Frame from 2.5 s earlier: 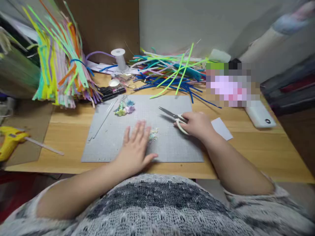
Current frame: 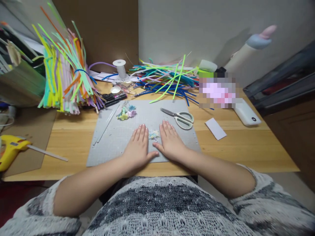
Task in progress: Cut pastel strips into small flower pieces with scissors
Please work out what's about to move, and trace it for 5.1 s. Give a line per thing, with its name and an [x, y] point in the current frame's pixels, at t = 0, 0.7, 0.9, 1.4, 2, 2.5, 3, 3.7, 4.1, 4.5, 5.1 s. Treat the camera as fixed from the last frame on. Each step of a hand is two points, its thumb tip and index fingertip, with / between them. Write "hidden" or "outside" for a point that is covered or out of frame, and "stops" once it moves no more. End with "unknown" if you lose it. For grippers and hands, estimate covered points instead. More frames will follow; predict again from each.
left hand: [159, 152]/[149, 129] [159, 141]/[152, 117] [160, 143]/[151, 116] [151, 130]/[158, 123] [151, 137]/[160, 133] [155, 146]/[159, 128] [147, 128]/[147, 112] [149, 130]/[146, 110] [149, 131]/[149, 112] stops

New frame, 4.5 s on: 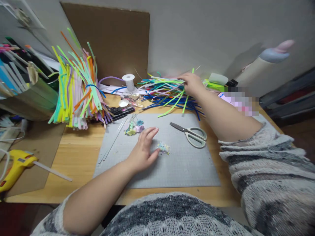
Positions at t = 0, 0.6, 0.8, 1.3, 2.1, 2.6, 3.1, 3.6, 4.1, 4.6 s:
pastel pipe cleaner bundle with blue tie: [90, 88] [90, 88] [90, 88] [90, 88] [90, 88] [90, 88] [90, 88] [87, 84] [80, 77] [61, 59]
loose pile of green and blue pipe cleaners: [173, 92] [176, 93] [175, 93] [175, 93] [175, 93] [176, 93] [175, 93] [183, 93] stops
left hand: [158, 149]/[159, 129] [158, 149]/[162, 131] [158, 149]/[162, 131] [164, 161]/[171, 159] [166, 159]/[162, 161] [165, 158]/[161, 160] [113, 107]/[106, 99] [98, 91]/[83, 91] unknown
right hand: [181, 83]/[176, 80] [176, 102]/[171, 97] [176, 102]/[171, 99] [177, 101]/[170, 96] [173, 95]/[169, 92] [170, 107]/[167, 98] [174, 99]/[169, 92] [192, 135]/[183, 125] [190, 142]/[180, 133] [184, 149]/[172, 134]

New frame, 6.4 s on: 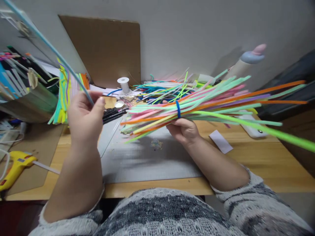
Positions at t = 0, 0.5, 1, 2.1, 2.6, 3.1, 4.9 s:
pastel pipe cleaner bundle with blue tie: [179, 110] [184, 103] [174, 110] [169, 115] [179, 111] [172, 115] [182, 110]
light blue pipe cleaner: [64, 63] [89, 64] [168, 115] [158, 97] [102, 74] [157, 110] [105, 70]
left hand: [103, 98]/[100, 94] [114, 97]/[116, 95] [152, 120]/[151, 108] [146, 123]/[151, 119] [119, 99]/[127, 102] [147, 123]/[151, 117] [112, 98]/[112, 101]
right hand: [172, 122]/[170, 103] [180, 105]/[176, 105] [171, 110]/[173, 109] [165, 121]/[163, 111] [170, 112]/[174, 111] unknown

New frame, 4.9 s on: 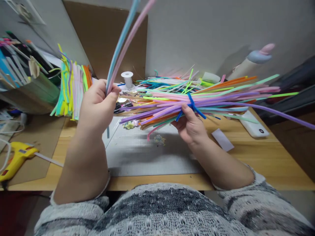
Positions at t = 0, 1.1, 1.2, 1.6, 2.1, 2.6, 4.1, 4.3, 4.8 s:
pastel pipe cleaner bundle with blue tie: [191, 104] [185, 108] [185, 108] [182, 110] [178, 110] [189, 105] [188, 107] [187, 106] [193, 109]
light blue pipe cleaner: [115, 59] [173, 117] [173, 117] [174, 101] [178, 90] [152, 82] [165, 113] [164, 114] [154, 127]
pink pipe cleaner: [121, 58] [171, 120] [170, 120] [176, 119] [171, 115] [153, 102] [170, 127] [174, 121] [156, 137]
cream pipe cleaner: hidden hidden hidden hidden hidden hidden [194, 131] [198, 122] [184, 142]
left hand: [120, 89]/[120, 93] [157, 121]/[155, 123] [155, 121]/[154, 123] [159, 117]/[160, 117] [163, 113]/[158, 113] [137, 102]/[135, 108] [153, 120]/[153, 120] [153, 121]/[152, 123] [140, 127]/[144, 123]
right hand: [181, 104]/[181, 103] [174, 114]/[175, 114] [173, 114]/[174, 113] [171, 117]/[166, 115] [164, 120]/[162, 118] [182, 108]/[180, 106] [184, 107]/[184, 108] [181, 108]/[182, 111] [186, 109]/[183, 109]

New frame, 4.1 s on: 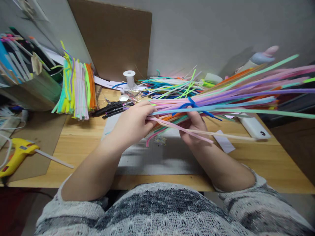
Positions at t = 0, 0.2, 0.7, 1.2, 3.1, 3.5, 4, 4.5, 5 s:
pastel pipe cleaner bundle with blue tie: [191, 107] [191, 106] [196, 109] [212, 122] [201, 118] [203, 111] [193, 111] [171, 122] [167, 123]
light blue pipe cleaner: [167, 112] [167, 113] [156, 126] [157, 146] [116, 109] [73, 103] [112, 73] [164, 112] [150, 105]
pink pipe cleaner: [172, 127] [177, 121] [158, 137] [165, 152] [121, 92] [102, 80] [100, 62] [171, 113] [144, 101]
cream pipe cleaner: [197, 132] [201, 122] [186, 142] [186, 155] [135, 99] [83, 86] [128, 63] [176, 97] [143, 101]
left hand: [155, 119]/[155, 120] [155, 120]/[154, 122] [142, 126]/[147, 122] [135, 139]/[144, 139] [117, 126]/[109, 128] [104, 123]/[101, 121] [134, 102]/[138, 102] [163, 136]/[162, 128] [153, 131]/[159, 129]
right hand: [187, 107]/[187, 108] [184, 108]/[185, 111] [189, 109]/[186, 109] [199, 129]/[199, 130] [204, 118]/[194, 118] [198, 115]/[193, 114] [186, 114]/[182, 111] [164, 126]/[161, 121] [166, 134]/[159, 125]

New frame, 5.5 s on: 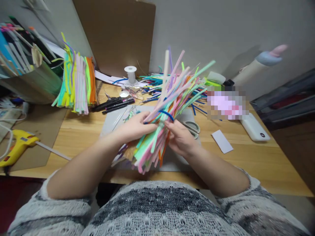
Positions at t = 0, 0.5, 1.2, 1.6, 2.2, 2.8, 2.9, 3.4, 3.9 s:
pastel pipe cleaner bundle with blue tie: [165, 117] [168, 119] [166, 122] [164, 117] [163, 116] [162, 116] [162, 116] [168, 113] [179, 106]
light blue pipe cleaner: [155, 115] [160, 119] [161, 122] [149, 105] [149, 105] [146, 104] [149, 104] [150, 103] [133, 97]
pink pipe cleaner: [162, 105] [171, 105] [173, 123] [145, 100] [148, 96] [142, 100] [144, 100] [147, 99] [130, 84]
cream pipe cleaner: [164, 88] [169, 87] [182, 98] [144, 92] [147, 91] [141, 90] [146, 90] [148, 94] [127, 81]
left hand: [158, 128]/[159, 122] [164, 127]/[162, 122] [159, 136]/[157, 130] [155, 128]/[157, 121] [153, 127]/[157, 125] [153, 126]/[158, 123] [154, 126]/[160, 122] [151, 123]/[155, 130] [143, 109]/[144, 115]
right hand: [163, 122]/[160, 116] [162, 126]/[159, 118] [159, 133]/[156, 125] [162, 128]/[160, 117] [163, 128]/[162, 113] [165, 123]/[162, 109] [165, 122]/[163, 109] [172, 117]/[163, 118] [179, 108]/[173, 109]

